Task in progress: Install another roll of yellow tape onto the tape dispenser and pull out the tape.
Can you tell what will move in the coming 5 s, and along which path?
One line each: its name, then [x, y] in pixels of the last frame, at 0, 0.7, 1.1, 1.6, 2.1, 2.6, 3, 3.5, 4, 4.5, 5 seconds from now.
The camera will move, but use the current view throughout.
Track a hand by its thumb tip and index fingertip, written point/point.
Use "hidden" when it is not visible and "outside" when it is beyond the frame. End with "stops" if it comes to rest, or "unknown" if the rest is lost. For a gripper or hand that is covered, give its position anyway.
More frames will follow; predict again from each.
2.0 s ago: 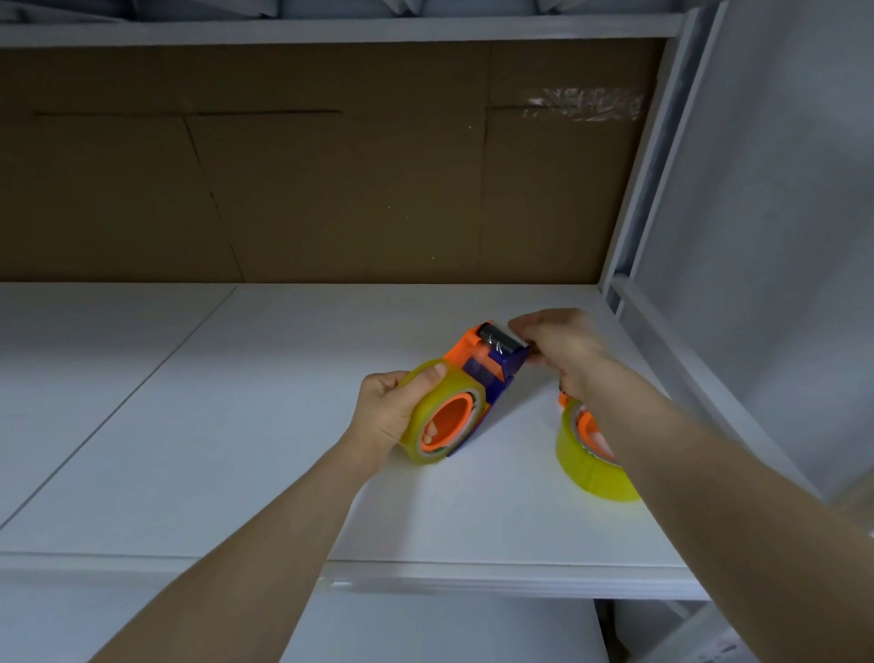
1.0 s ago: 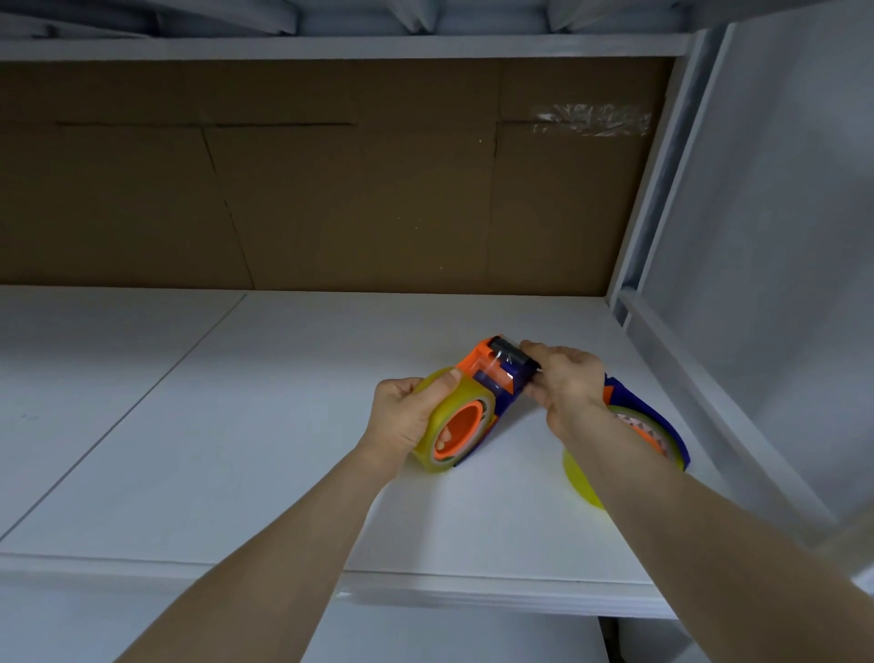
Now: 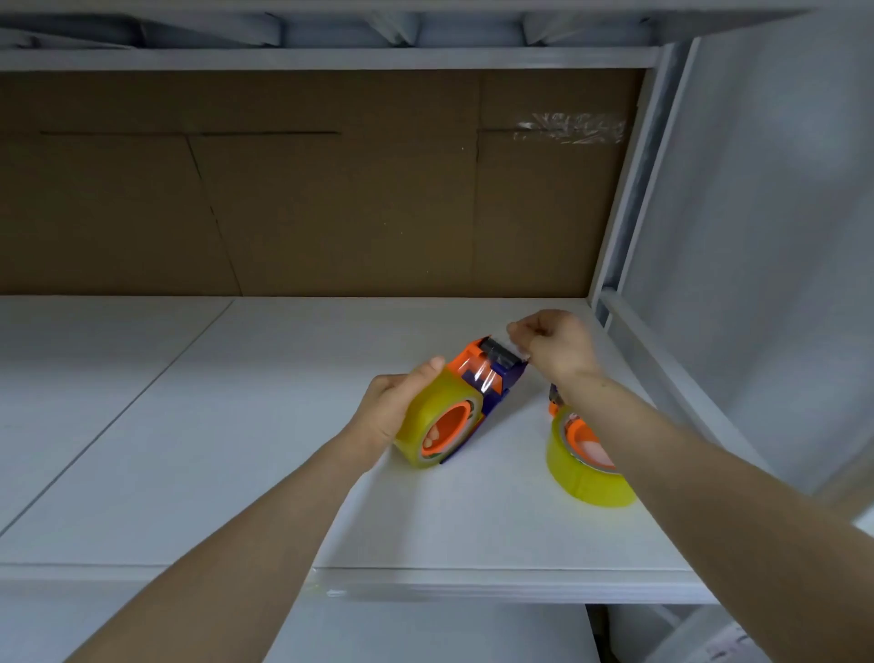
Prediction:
orange and blue dispenser with yellow tape: [453, 406] [453, 401] [459, 405] [444, 410] [443, 409] [441, 410] [445, 411] [444, 410] [434, 391] [510, 310] [541, 337]
left hand: [443, 361]/[450, 387] [462, 374]/[456, 394] [456, 373]/[455, 397] [430, 378]/[432, 404] [424, 375]/[427, 400] [423, 375]/[426, 400] [431, 370]/[433, 397] [427, 371]/[428, 396] [400, 354]/[411, 376] [430, 316]/[441, 339] [490, 374]/[481, 378]
right hand: [511, 321]/[512, 332] [514, 310]/[511, 314] [538, 314]/[532, 321] [496, 357]/[510, 358] [497, 385]/[492, 377] [470, 325]/[472, 342] [480, 340]/[480, 350] [480, 345]/[480, 352] [451, 393]/[449, 384] [528, 309]/[534, 327] [568, 321]/[570, 329]

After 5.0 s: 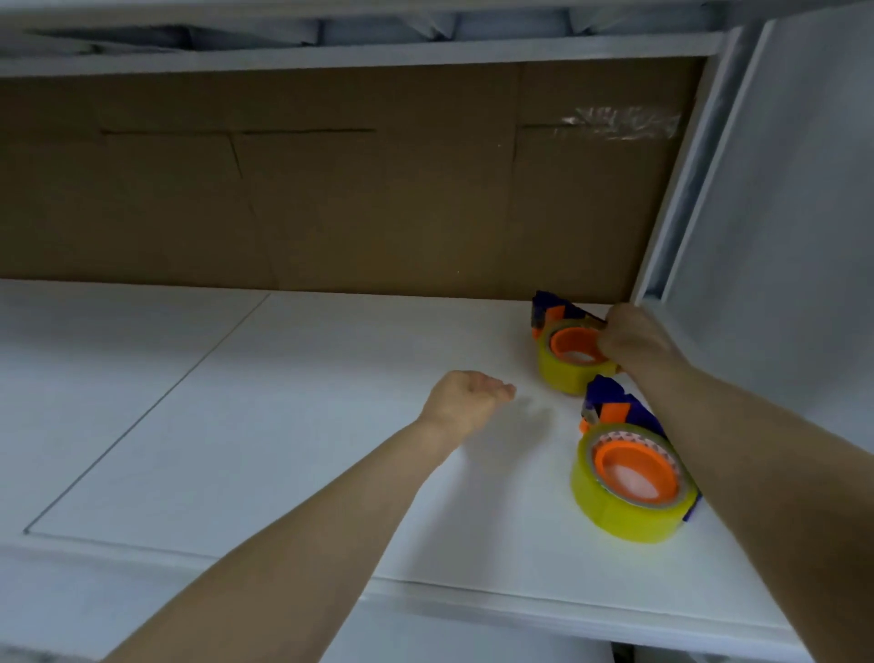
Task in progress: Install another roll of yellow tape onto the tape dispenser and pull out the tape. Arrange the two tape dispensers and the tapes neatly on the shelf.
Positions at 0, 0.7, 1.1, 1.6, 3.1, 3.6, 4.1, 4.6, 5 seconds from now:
orange and blue dispenser with yellow tape: [572, 349] [585, 363] [585, 363] [578, 354] [361, 321] [15, 351] outside outside outside
orange and blue dispenser with yellow tape, printed core: [632, 472] [653, 494] [636, 471] [622, 473] [362, 414] outside outside outside outside
left hand: [512, 387]/[504, 390] [632, 480]/[597, 467] [599, 465]/[590, 480] [509, 423]/[512, 433] [233, 370]/[231, 385] outside outside outside outside
right hand: [603, 333]/[605, 341] [652, 466]/[648, 431] [617, 418]/[591, 397] [568, 402]/[552, 358] [369, 399]/[370, 346] [25, 436]/[58, 381] outside outside outside

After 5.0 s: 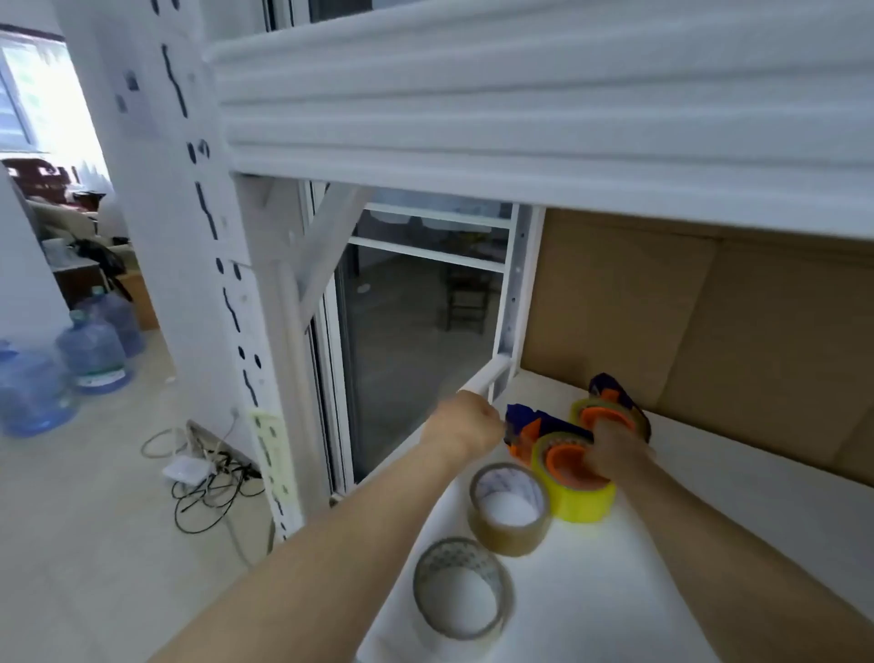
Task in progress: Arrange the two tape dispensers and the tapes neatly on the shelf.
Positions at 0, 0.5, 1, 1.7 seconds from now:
orange and blue dispenser with yellow tape: [608, 413] [661, 462] [665, 490] [705, 539]
orange and blue dispenser with yellow tape, printed core: [568, 472] [564, 439] [546, 437] [574, 489]
pale clear tape roll: [460, 592] [460, 592] [460, 592] [606, 626]
left hand: [494, 417]/[491, 431] [582, 483]/[590, 448] [541, 482]/[550, 460] [576, 651]/[603, 596]
right hand: [574, 449]/[594, 409] [635, 497]/[665, 488] [636, 530]/[643, 486] outside

